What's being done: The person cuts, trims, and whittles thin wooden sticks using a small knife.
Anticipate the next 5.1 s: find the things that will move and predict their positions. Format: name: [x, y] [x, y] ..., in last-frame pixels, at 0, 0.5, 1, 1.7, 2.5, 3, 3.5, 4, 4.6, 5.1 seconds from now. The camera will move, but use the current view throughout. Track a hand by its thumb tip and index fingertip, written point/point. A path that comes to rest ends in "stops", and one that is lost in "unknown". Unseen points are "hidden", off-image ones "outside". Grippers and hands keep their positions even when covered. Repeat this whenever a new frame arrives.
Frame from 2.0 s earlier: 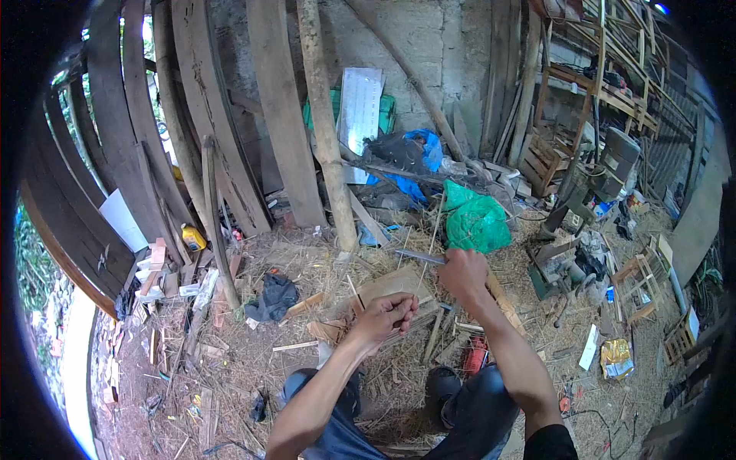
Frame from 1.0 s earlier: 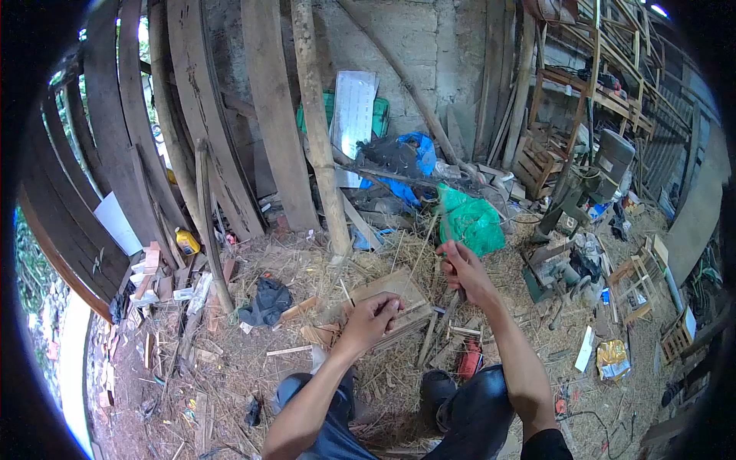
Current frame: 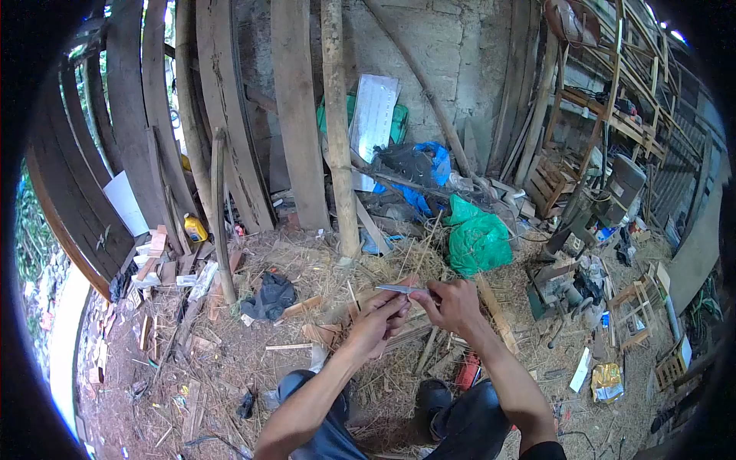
small knife with dark handle: [416, 292] [447, 264] [441, 282] [479, 261] [480, 256] [432, 290] [439, 283] [486, 260] [442, 281] [453, 275]
thin wooden stick: [409, 287] [419, 286] [420, 289] [427, 293] [436, 291] [396, 317] [403, 320] [389, 313] [411, 318] [405, 320]
left hand: [402, 298]/[409, 292] [410, 303]/[418, 285] [412, 306]/[419, 288] [413, 315]/[420, 295] [414, 316]/[421, 296] [405, 298]/[413, 288] [416, 305]/[422, 288] [397, 294]/[400, 273] [420, 306]/[426, 289] [417, 306]/[423, 287]
right hand: [414, 297]/[431, 296] [446, 265]/[464, 277] [442, 275]/[460, 286] [466, 254]/[477, 269] [464, 253]/[459, 253] [434, 287]/[440, 287] [435, 280]/[444, 287] [477, 252]/[480, 267] [442, 278]/[441, 278] [453, 274]/[455, 274]

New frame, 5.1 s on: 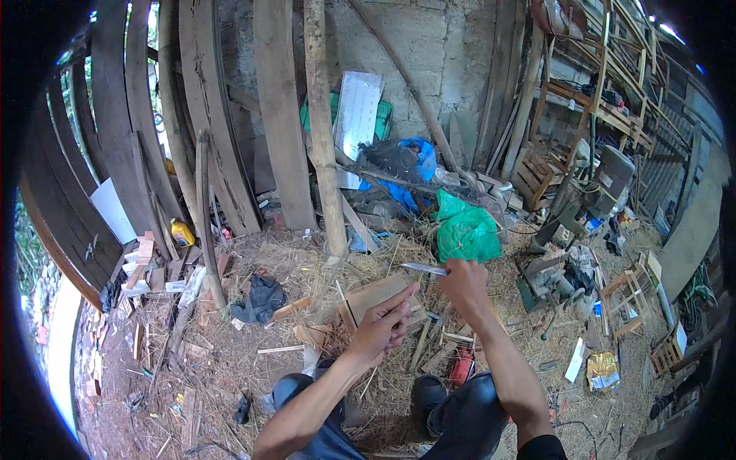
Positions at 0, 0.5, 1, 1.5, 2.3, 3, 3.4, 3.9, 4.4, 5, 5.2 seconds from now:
small knife with dark handle: [443, 271] [462, 264] [447, 264] [453, 266] [440, 279] [462, 262] [430, 273] [450, 260] [406, 296] [419, 285] [447, 255]
thin wooden stick: [396, 320] [399, 323] [398, 323] [395, 321] [395, 320] [404, 308] [391, 292] [413, 288] [398, 290] [408, 285] [411, 289]
left hand: [407, 305]/[413, 285] [409, 311]/[416, 293] [406, 308]/[414, 289] [403, 305]/[411, 288] [403, 303]/[412, 288] [405, 305]/[412, 305] [389, 297]/[394, 295] [394, 307]/[397, 305] [395, 295]/[396, 293] [401, 297]/[402, 299] [396, 304]/[398, 303]
right hand: [442, 270]/[445, 271] [458, 262]/[461, 264] [449, 265]/[452, 268] [456, 265]/[456, 265] [445, 275]/[449, 277] [438, 261]/[433, 269] [433, 270]/[421, 267] [453, 258]/[443, 261] [405, 292]/[397, 287] [420, 280]/[416, 285] [447, 256]/[441, 261]

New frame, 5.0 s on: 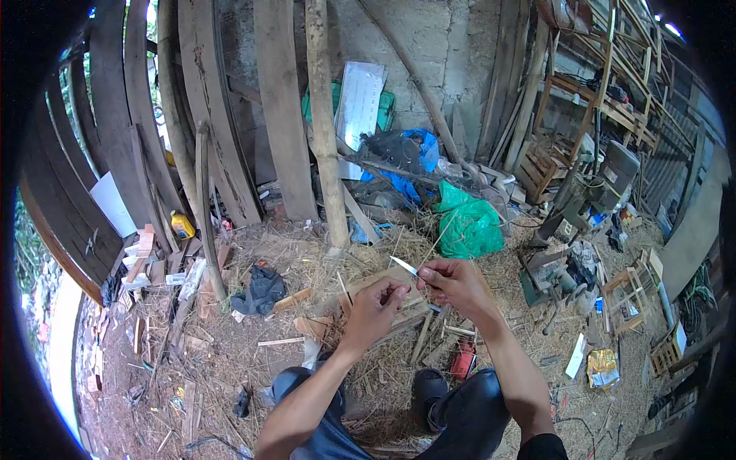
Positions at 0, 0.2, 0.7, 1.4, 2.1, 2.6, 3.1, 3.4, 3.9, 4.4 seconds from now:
small knife with dark handle: [422, 277] [451, 247] [427, 275] [417, 278] [448, 268] [501, 253] [417, 268] [435, 265] [484, 277] [434, 376]
thin wooden stick: [412, 277] [414, 282] [415, 277] [409, 279] [419, 287] [389, 269] [406, 271] [414, 276] [355, 358] [351, 401]
left hand: [404, 290]/[405, 291] [398, 297]/[400, 296] [400, 296]/[403, 297] [395, 296]/[395, 293] [402, 301]/[401, 298] [369, 294]/[368, 291] [394, 289]/[394, 284] [398, 295]/[398, 294] [345, 361]/[344, 358] [347, 412]/[345, 406]
right hand: [424, 272]/[420, 277] [452, 248]/[445, 253] [428, 265]/[427, 280] [421, 271]/[412, 278] [449, 258]/[446, 273] [506, 241]/[499, 245] [420, 264]/[413, 271] [435, 259]/[433, 272] [485, 267]/[476, 272] [437, 381]/[429, 366]

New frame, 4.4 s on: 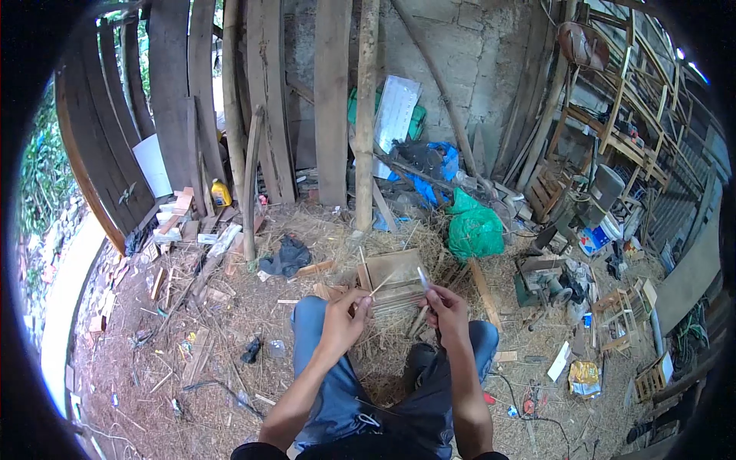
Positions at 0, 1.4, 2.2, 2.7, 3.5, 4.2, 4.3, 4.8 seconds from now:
small knife with dark handle: [429, 291] [412, 295] [429, 290] [424, 293] [465, 277] [436, 282] [409, 304] [444, 281]
thin wooden stick: [373, 292] [397, 299] [404, 310] [395, 309] [373, 314] [398, 309] [399, 310] [389, 312]
left hand: [368, 301]/[367, 297] [387, 305]/[389, 301] [388, 319]/[393, 314] [383, 312]/[385, 310] [368, 318]/[370, 318] [389, 316]/[392, 317] [392, 314]/[395, 313] [383, 315]/[386, 312]
right hand: [431, 293]/[426, 286] [414, 293]/[409, 298] [433, 290]/[428, 296] [429, 288]/[423, 289] [464, 277]/[457, 277] [438, 282]/[432, 286] [417, 298]/[411, 301] [446, 281]/[440, 285]

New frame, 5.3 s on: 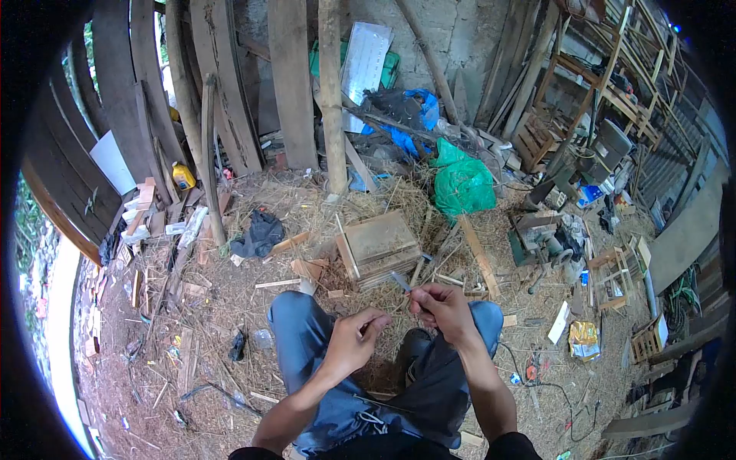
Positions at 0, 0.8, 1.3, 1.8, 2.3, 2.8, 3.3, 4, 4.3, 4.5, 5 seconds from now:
small knife with dark handle: [413, 293] [411, 296] [476, 262] [399, 291] [427, 287] [429, 283] [430, 281] [408, 291] [425, 279] [416, 288] [439, 280]
thin wooden stick: [396, 308] [392, 309] [358, 314] [381, 308] [387, 317] [387, 317] [376, 307] [392, 303] [383, 307] [394, 307] [392, 312]
left hand: [384, 320]/[387, 317] [384, 318]/[387, 320] [357, 321]/[360, 324] [376, 313]/[375, 310] [378, 325]/[379, 324] [374, 325]/[378, 325] [370, 311]/[369, 311] [380, 312]/[381, 307] [376, 314]/[378, 309] [381, 317]/[381, 311] [380, 320]/[381, 315]
right hand: [418, 289]/[412, 299] [415, 292]/[408, 298] [475, 257]/[468, 259] [408, 291]/[398, 287] [425, 291]/[420, 297] [433, 282]/[425, 287] [429, 282]/[421, 281] [412, 294]/[404, 290] [433, 280]/[425, 280] [421, 288]/[414, 290] [439, 278]/[435, 284]

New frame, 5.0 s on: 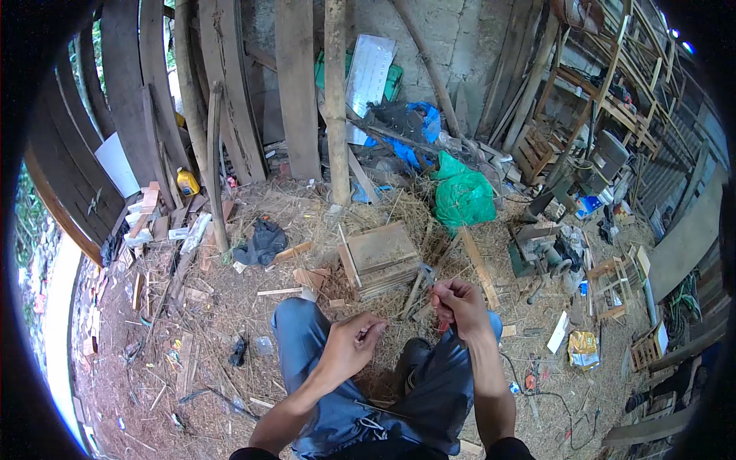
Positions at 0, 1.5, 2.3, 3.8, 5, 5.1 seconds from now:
small knife with dark handle: [439, 287] [454, 279] [432, 287] [483, 270] [435, 284] [437, 282]
thin wooden stick: [394, 317] [375, 320] [387, 316] [356, 316] [379, 314] [386, 314]
left hand: [382, 325]/[384, 320] [370, 324]/[369, 323] [377, 325]/[376, 322] [353, 322]/[350, 322] [367, 325]/[370, 318] [370, 327]/[372, 321]
right hand: [439, 285]/[436, 291] [463, 278]/[452, 276] [435, 287]/[425, 289] [481, 265]/[475, 262] [437, 284]/[428, 285] [441, 282]/[433, 285]

